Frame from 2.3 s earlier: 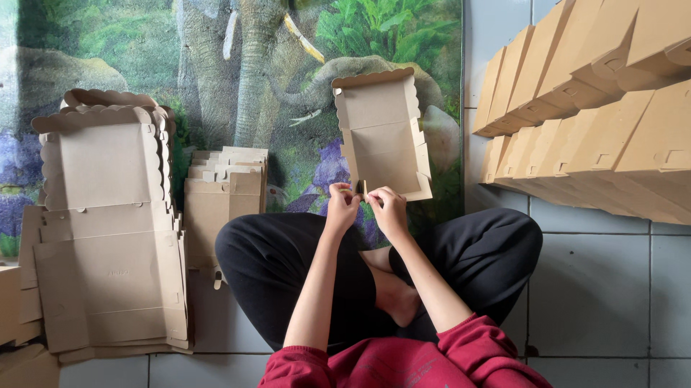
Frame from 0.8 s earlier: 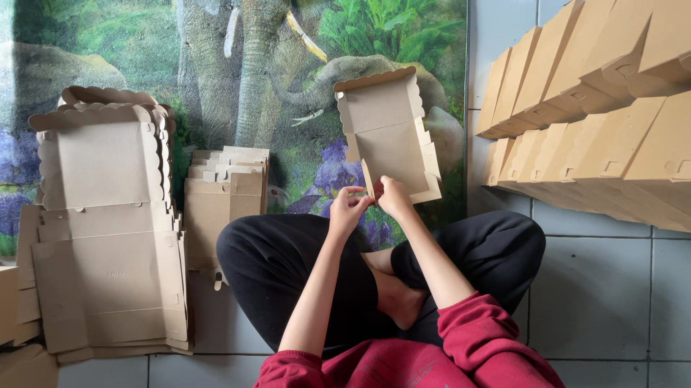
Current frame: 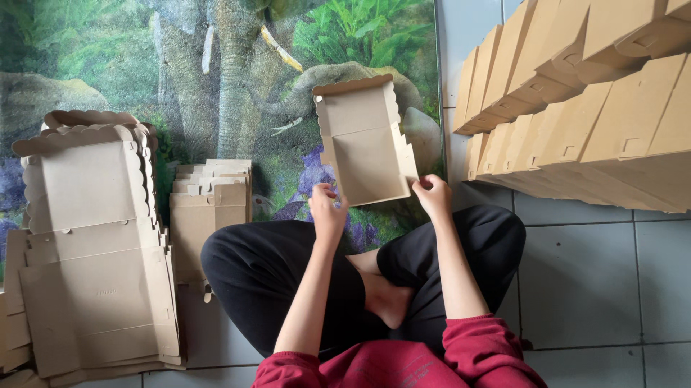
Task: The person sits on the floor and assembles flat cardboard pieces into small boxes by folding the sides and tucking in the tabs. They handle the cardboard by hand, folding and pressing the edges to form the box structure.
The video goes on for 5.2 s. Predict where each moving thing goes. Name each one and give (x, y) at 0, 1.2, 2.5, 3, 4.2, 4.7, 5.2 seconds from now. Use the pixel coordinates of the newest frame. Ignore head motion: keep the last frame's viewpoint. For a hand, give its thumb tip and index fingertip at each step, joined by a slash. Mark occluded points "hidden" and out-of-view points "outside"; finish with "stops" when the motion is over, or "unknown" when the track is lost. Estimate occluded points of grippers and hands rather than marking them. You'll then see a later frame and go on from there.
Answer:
brown cardboard box with scalloped lid: (364, 141) (356, 142) (358, 141) (361, 143) (367, 152) (368, 158) (361, 163)
left hand: (341, 200)/(330, 187) (389, 202)/(382, 200) (383, 200)/(379, 190) (386, 201)/(380, 191) (331, 179)/(330, 177) (326, 179)/(327, 180) (329, 177)/(327, 182)
right hand: (414, 182)/(419, 180) (385, 195)/(387, 198) (385, 188)/(385, 195) (390, 196)/(399, 203) (317, 153)/(336, 136) (348, 152)/(344, 150) (338, 177)/(342, 172)

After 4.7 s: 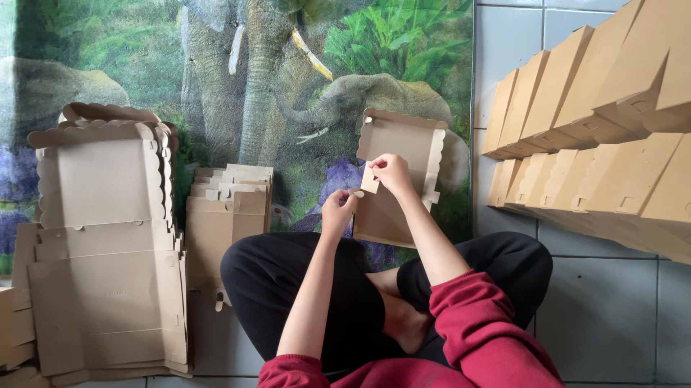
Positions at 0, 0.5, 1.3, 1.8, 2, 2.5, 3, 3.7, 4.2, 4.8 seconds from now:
brown cardboard box with scalloped lid: (397, 178) (391, 184) (387, 185) (387, 182) (387, 184) (385, 180) (396, 175) (380, 175) (373, 181) (373, 186)
left hand: (353, 197)/(354, 198) (357, 195)/(353, 199) (356, 197)/(352, 199) (356, 194)/(352, 199) (359, 193)/(355, 196) (431, 213)/(419, 190) (408, 228)/(417, 208) (414, 226)/(421, 212) (416, 191)/(406, 186) (405, 202)/(403, 200)
right hand: (376, 169)/(371, 166) (366, 196)/(369, 190) (356, 195)/(360, 193) (358, 196)/(361, 192) (406, 189)/(405, 186) (435, 188)/(435, 186) (426, 194)/(429, 195) (419, 189)/(420, 189) (403, 201)/(406, 202) (403, 200)/(408, 205)

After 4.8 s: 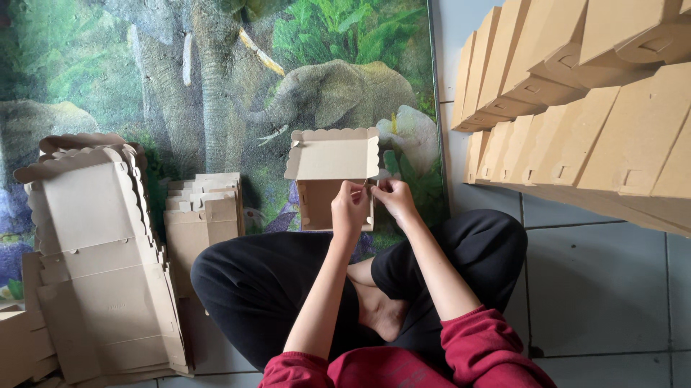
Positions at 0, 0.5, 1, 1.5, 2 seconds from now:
brown cardboard box with scalloped lid: (334, 179) (332, 178) (341, 181) (340, 182) (351, 193)
left hand: (363, 192)/(360, 191) (360, 187)/(357, 186) (367, 186)/(365, 190) (308, 220)/(291, 207) (293, 210)/(301, 206)
right hand: (371, 189)/(378, 193) (372, 187)/(376, 193) (371, 189)/(380, 196) (375, 162)/(382, 166) (399, 176)/(381, 172)

